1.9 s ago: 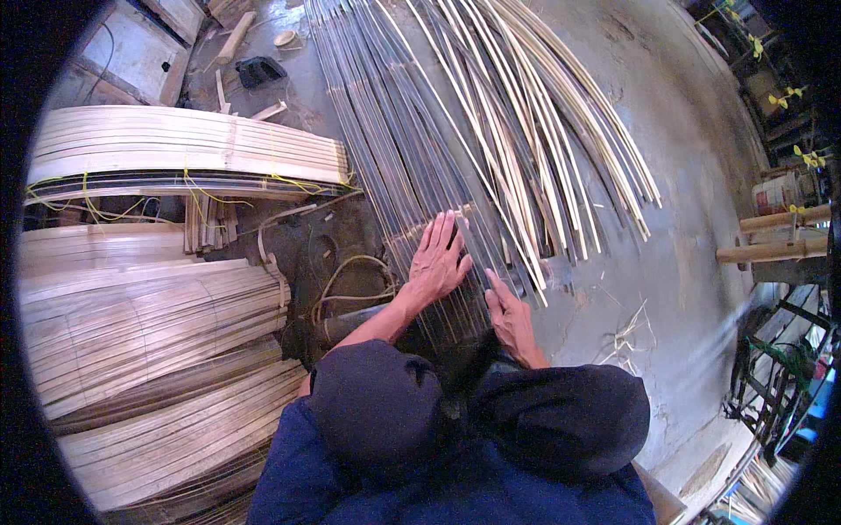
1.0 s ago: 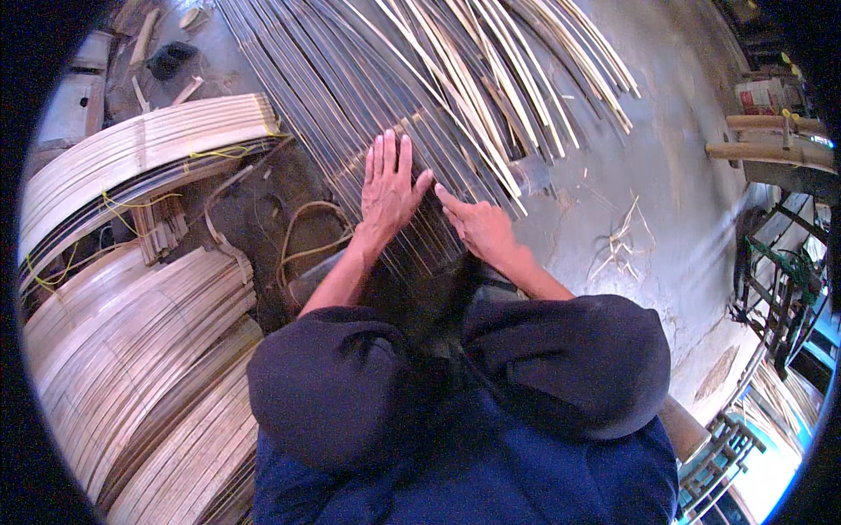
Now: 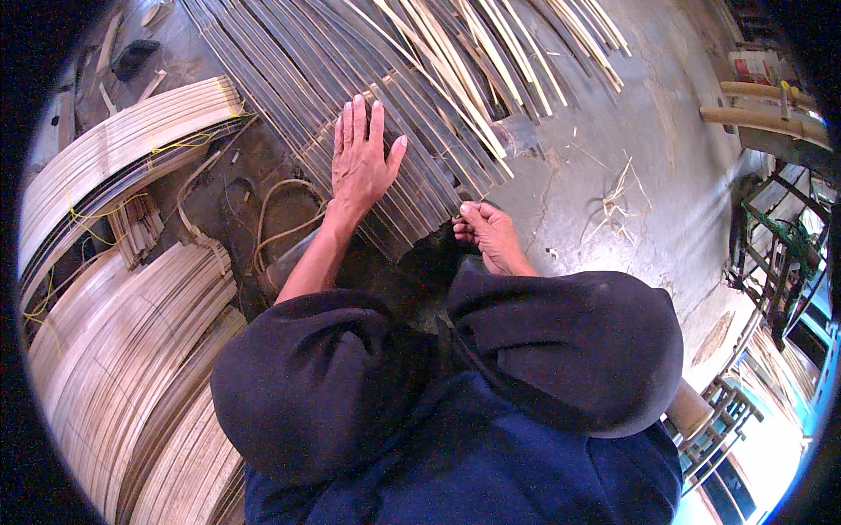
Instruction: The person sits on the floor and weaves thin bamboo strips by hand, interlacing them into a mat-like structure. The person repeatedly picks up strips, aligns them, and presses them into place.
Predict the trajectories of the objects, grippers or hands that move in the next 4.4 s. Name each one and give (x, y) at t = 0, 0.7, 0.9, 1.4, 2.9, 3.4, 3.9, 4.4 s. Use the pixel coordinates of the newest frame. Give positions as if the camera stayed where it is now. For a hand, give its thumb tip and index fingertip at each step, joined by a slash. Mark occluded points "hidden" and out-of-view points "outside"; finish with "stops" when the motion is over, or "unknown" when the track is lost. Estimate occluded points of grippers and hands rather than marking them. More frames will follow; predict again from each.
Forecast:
long thin bamboo strip: (427, 76) (427, 76) (427, 76) (427, 76) (427, 76) (427, 76) (427, 76) (403, 47)
left hand: (402, 138)/(376, 102) (395, 140)/(383, 108) (401, 140)/(382, 110) (400, 137)/(382, 102) (408, 139)/(409, 104) (422, 140)/(418, 105) (428, 138)/(419, 101) (439, 142)/(433, 105)
right hand: (465, 205)/(457, 210) (475, 212)/(471, 219) (466, 210)/(462, 218) (463, 208)/(457, 215) (480, 194)/(473, 200) (486, 187)/(477, 194) (495, 183)/(483, 191) (505, 161)/(509, 155)

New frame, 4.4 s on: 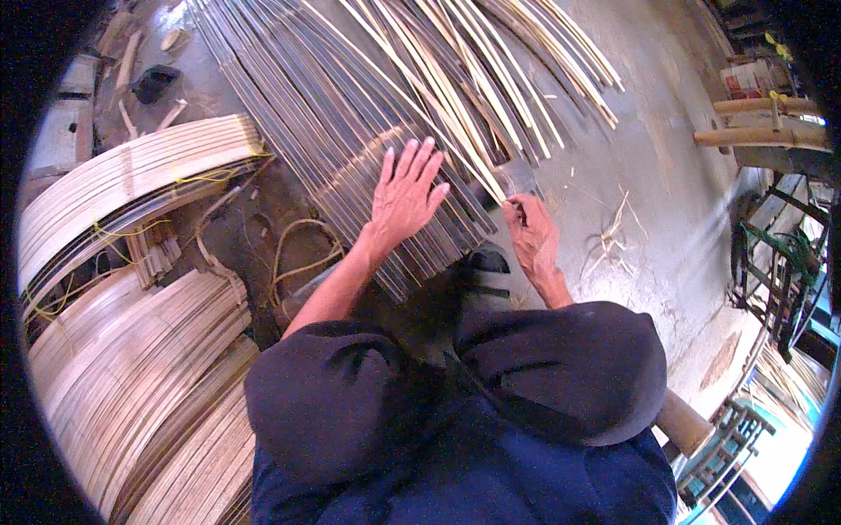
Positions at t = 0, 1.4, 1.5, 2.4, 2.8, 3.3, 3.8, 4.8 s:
long thin bamboo strip: (411, 100) (340, 41) (350, 41) (414, 106) hidden hidden hidden hidden
long thin bamboo strip: (434, 94) (434, 94) (434, 94) (434, 94) (420, 79) (376, 17) (383, 29) (361, 20)
right hand: (506, 205)/(510, 199) (464, 171)/(460, 154) (466, 173)/(460, 153) (499, 221)/(492, 225) (495, 179)/(500, 161) (476, 165)/(483, 150) (472, 163)/(480, 144) (486, 171)/(487, 159)

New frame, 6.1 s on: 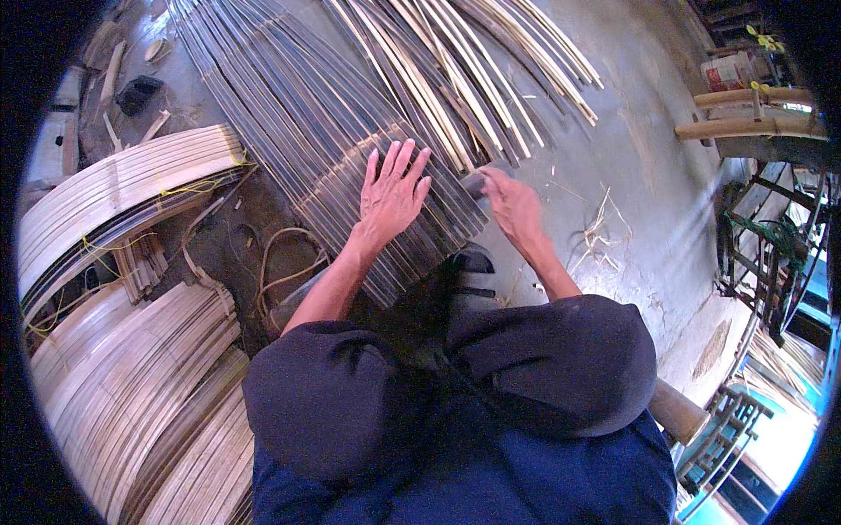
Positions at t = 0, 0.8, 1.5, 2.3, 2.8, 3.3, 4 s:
long thin bamboo strip: (384, 94) (393, 103) (395, 116) (385, 102) (375, 97) hidden hidden
long thin bamboo strip: hidden hidden hidden hidden (427, 51) (425, 31) outside
left hand: (426, 181)/(424, 151) (427, 180)/(422, 146) (422, 179)/(404, 143) (426, 179)/(416, 146) (429, 180)/(418, 145) (433, 186)/(422, 148) (438, 185)/(425, 147)
right hand: (484, 183)/(482, 170) (485, 216)/(481, 221) (480, 217)/(478, 220) (481, 200)/(484, 201) (463, 197)/(460, 180) (484, 148)/(498, 145) (494, 126)/(499, 133)

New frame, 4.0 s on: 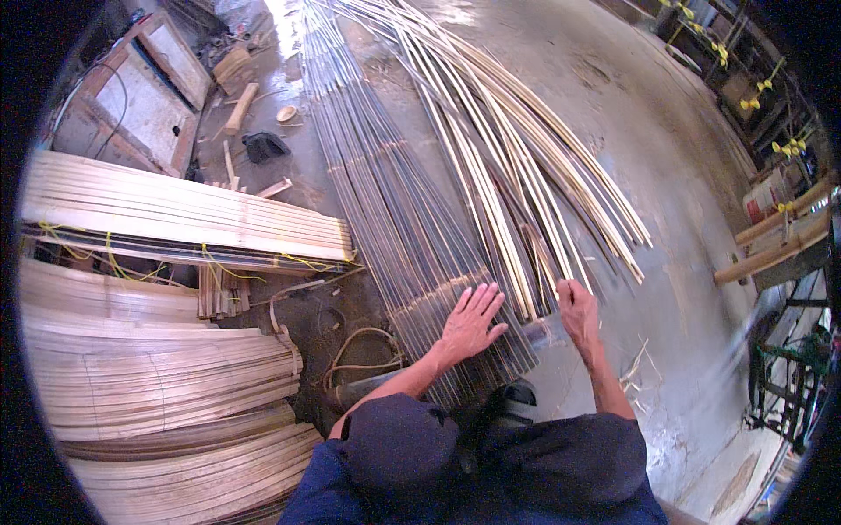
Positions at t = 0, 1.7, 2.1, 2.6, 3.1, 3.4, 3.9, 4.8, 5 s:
long thin bamboo strip: (491, 144) (434, 178) (446, 195) (473, 233) (495, 257) (492, 275) (497, 284) stops
left hand: (505, 326)/(500, 292) (507, 329)/(501, 299) (501, 322)/(497, 289) (497, 317)/(502, 291) (494, 317)/(498, 289) (491, 314)/(489, 284) (471, 311)/(462, 279) (461, 312)/(452, 282) (460, 313)/(453, 283)
right hand: (557, 283)/(561, 289) (517, 322)/(517, 310) (511, 307)/(508, 293) (543, 318)/(543, 318) (542, 359)/(540, 356) (523, 373)/(519, 371) (506, 379)/(507, 378) stops

